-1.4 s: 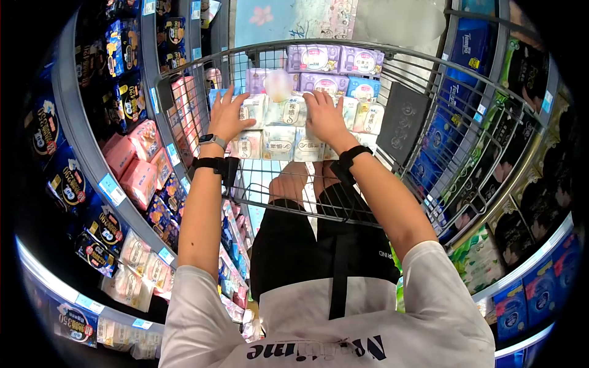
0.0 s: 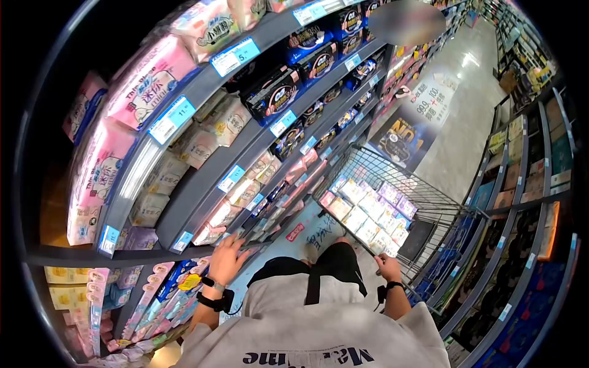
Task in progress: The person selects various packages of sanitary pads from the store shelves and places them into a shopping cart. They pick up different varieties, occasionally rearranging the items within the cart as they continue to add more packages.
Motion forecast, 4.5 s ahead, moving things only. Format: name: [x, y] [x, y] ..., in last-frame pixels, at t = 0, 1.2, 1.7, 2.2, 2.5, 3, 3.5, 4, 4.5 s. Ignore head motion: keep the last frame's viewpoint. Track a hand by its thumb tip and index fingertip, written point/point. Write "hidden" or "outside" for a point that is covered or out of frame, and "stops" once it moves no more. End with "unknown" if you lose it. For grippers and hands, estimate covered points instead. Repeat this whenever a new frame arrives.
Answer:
wire shopping cart: [391, 216] [400, 176] [363, 182] stops
cream-colored pad packs: [198, 144] [198, 144] [193, 153] [203, 150] [196, 167] [203, 162] [205, 163] [186, 193] [250, 210]
cream-colored pad pack: [228, 120] [228, 120] [228, 120] [227, 128] [225, 134] [218, 137] [210, 142] [202, 146] [276, 170]
left hand: [248, 251]/[243, 238] [245, 203]/[237, 189] [198, 158]/[189, 143] [201, 154]/[184, 139] [192, 174]/[172, 151] [201, 165]/[182, 146] [201, 176]/[185, 155] [175, 214]/[158, 196] [237, 214]/[224, 193]
right hand: [375, 256]/[380, 255] [395, 212]/[396, 211] [254, 140]/[237, 126] [232, 122]/[214, 107] [225, 127]/[214, 108] [191, 127]/[189, 117] [211, 117]/[206, 104] [197, 151]/[194, 130] [283, 177]/[279, 149]

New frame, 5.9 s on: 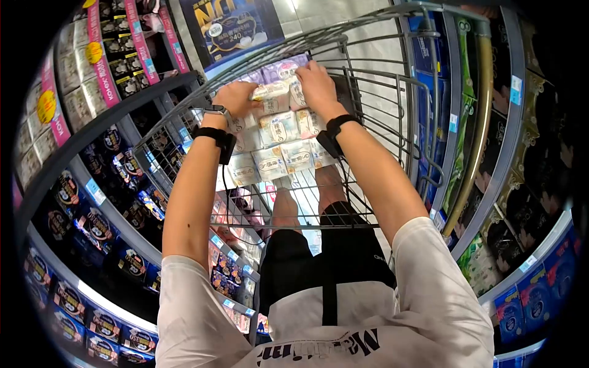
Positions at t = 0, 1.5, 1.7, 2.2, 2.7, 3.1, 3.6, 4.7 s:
wire shopping cart: [299, 129] [299, 129] [299, 129] [299, 129] [299, 129] [274, 145] [266, 123] [254, 72]
cream-colored pad packs: [264, 97] [256, 110] [256, 109] [256, 105] [228, 44] stops
cream-colored pad pack: [299, 90] [307, 94] [307, 94] [307, 91] [284, 26] stops
left hand: [261, 101]/[256, 85] [236, 122]/[221, 104] [236, 123]/[221, 104] [238, 121]/[219, 101] [231, 143]/[216, 115] [174, 229]/[171, 217] [165, 324]/[159, 319] [186, 360]/[173, 362]
right hand: [300, 78]/[299, 74] [285, 103]/[276, 85] [283, 106]/[279, 82] [278, 111]/[284, 84] [281, 130]/[279, 98] [320, 114]/[328, 76] [368, 105]/[375, 72] [157, 359]/[144, 348]

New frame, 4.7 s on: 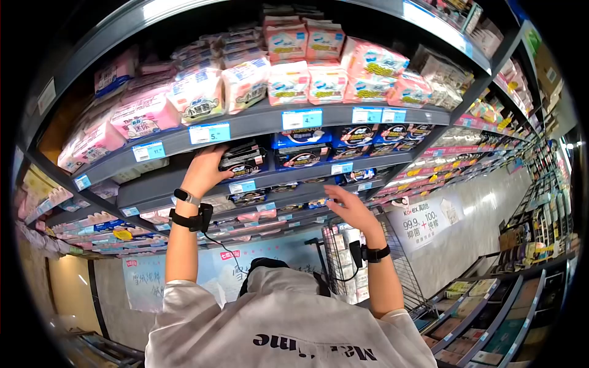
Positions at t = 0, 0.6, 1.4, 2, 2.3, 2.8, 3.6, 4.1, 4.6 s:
black and blue pad pack: [242, 152] [255, 174] [373, 239] [363, 292] [357, 278] [352, 275] [351, 281] [354, 282] [355, 289]
black and blue pad pack: [245, 167] [259, 194] [361, 254] [356, 291] [354, 273] [355, 296] stops
left hand: [229, 173]/[226, 143] [237, 204]/[229, 172] [361, 240]/[363, 220] [358, 263]/[360, 248] [361, 265]/[362, 251] [377, 269]/[377, 258] [368, 269]/[369, 260] [348, 262]/[350, 252] [321, 245]/[321, 234]
right hand: [327, 202]/[326, 184] [262, 208]/[270, 170] [376, 243]/[376, 240] [367, 289]/[365, 290] [363, 275]/[357, 277] [358, 297]/[357, 304] [354, 279]/[356, 274] [362, 278]/[361, 277] [360, 275]/[360, 267]

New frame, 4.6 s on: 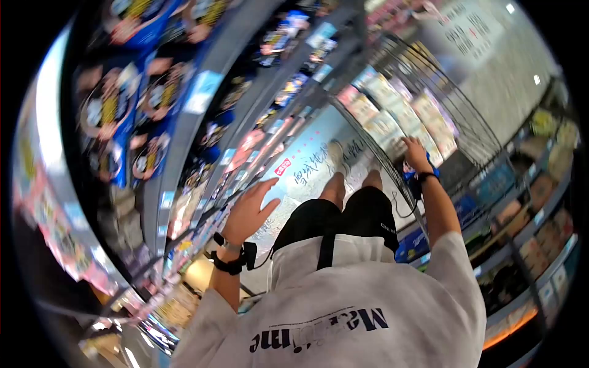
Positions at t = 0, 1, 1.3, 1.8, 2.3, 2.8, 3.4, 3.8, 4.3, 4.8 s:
black and blue pad pack: hidden [114, 177] [130, 204] [135, 195] [130, 206] [181, 208] [426, 137] [402, 150] [404, 145] [388, 131]
black and blue pad pack: hidden [130, 184] [122, 179] [125, 170] [121, 186] [161, 180] [426, 120] [403, 138] [414, 134] [407, 139]
left hand: [277, 199]/[275, 178] [116, 194]/[109, 186] [131, 204]/[120, 194] [137, 198]/[129, 192] [138, 205]/[125, 198] [180, 204]/[164, 187] [339, 166]/[345, 136] [338, 183]/[346, 161] [341, 191]/[345, 170] [328, 206]/[331, 188]
right hand: [407, 149]/[403, 137] [158, 194]/[133, 174] [159, 176]/[136, 148] [164, 166]/[138, 119] [154, 184]/[140, 155] [207, 211]/[187, 158] [438, 130]/[439, 124] [410, 142]/[411, 135] [414, 136]/[416, 129] [399, 124]/[396, 115]

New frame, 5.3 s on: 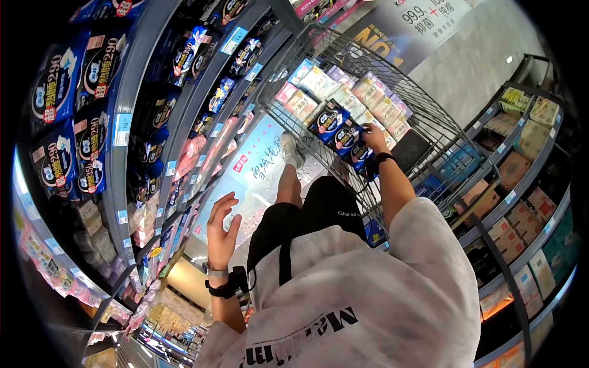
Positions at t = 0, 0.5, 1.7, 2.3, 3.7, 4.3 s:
black and blue 290 pad pack: [52, 87] [52, 87] [66, 143] [62, 158] [80, 191] [368, 122]
black and blue 290 pad pack: [101, 66] [101, 66] [101, 66] hidden [78, 160] [193, 139]
left hand: [238, 214]/[237, 199] [182, 209]/[176, 196] [72, 167]/[67, 162] [74, 176]/[70, 166] [83, 190]/[62, 188] [180, 156]/[170, 140]
right hand: [361, 129]/[363, 122] [371, 136]/[368, 124] [71, 148]/[64, 119] [61, 154]/[58, 118] [102, 190]/[79, 156] [378, 138]/[379, 132]

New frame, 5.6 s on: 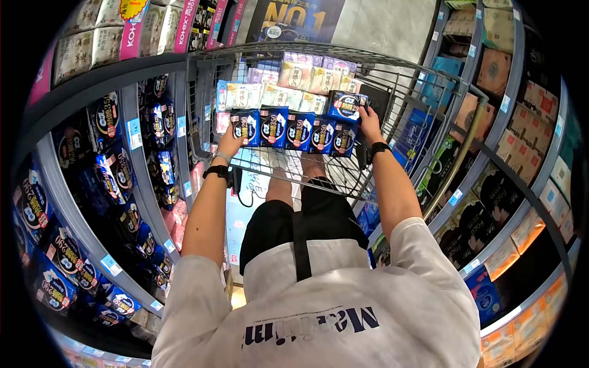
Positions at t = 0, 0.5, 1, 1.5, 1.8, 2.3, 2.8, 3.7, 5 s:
black and blue 350 pad pack: [122, 303] [122, 303] [122, 303] [122, 303] [121, 295] [119, 315] [135, 250] [256, 85] [264, 89]
black and blue 350 pad pack: [112, 321] [112, 321] [112, 321] [112, 321] [122, 325] [142, 330] [173, 288] [310, 96] [313, 98]
left hand: [245, 133]/[234, 120] [217, 150]/[212, 133] [151, 277]/[143, 270] [122, 321]/[118, 319] [115, 316]/[110, 310] [128, 327]/[121, 319] [137, 269]/[121, 252] [239, 83]/[228, 78] [250, 122]/[225, 98]
right hand: [359, 104]/[362, 104] [342, 111]/[345, 99] [325, 120]/[339, 100] [124, 288]/[116, 281] [117, 305]/[100, 291] [142, 327]/[125, 320] [157, 270]/[156, 251] [314, 94]/[318, 73] [290, 101]/[282, 86]

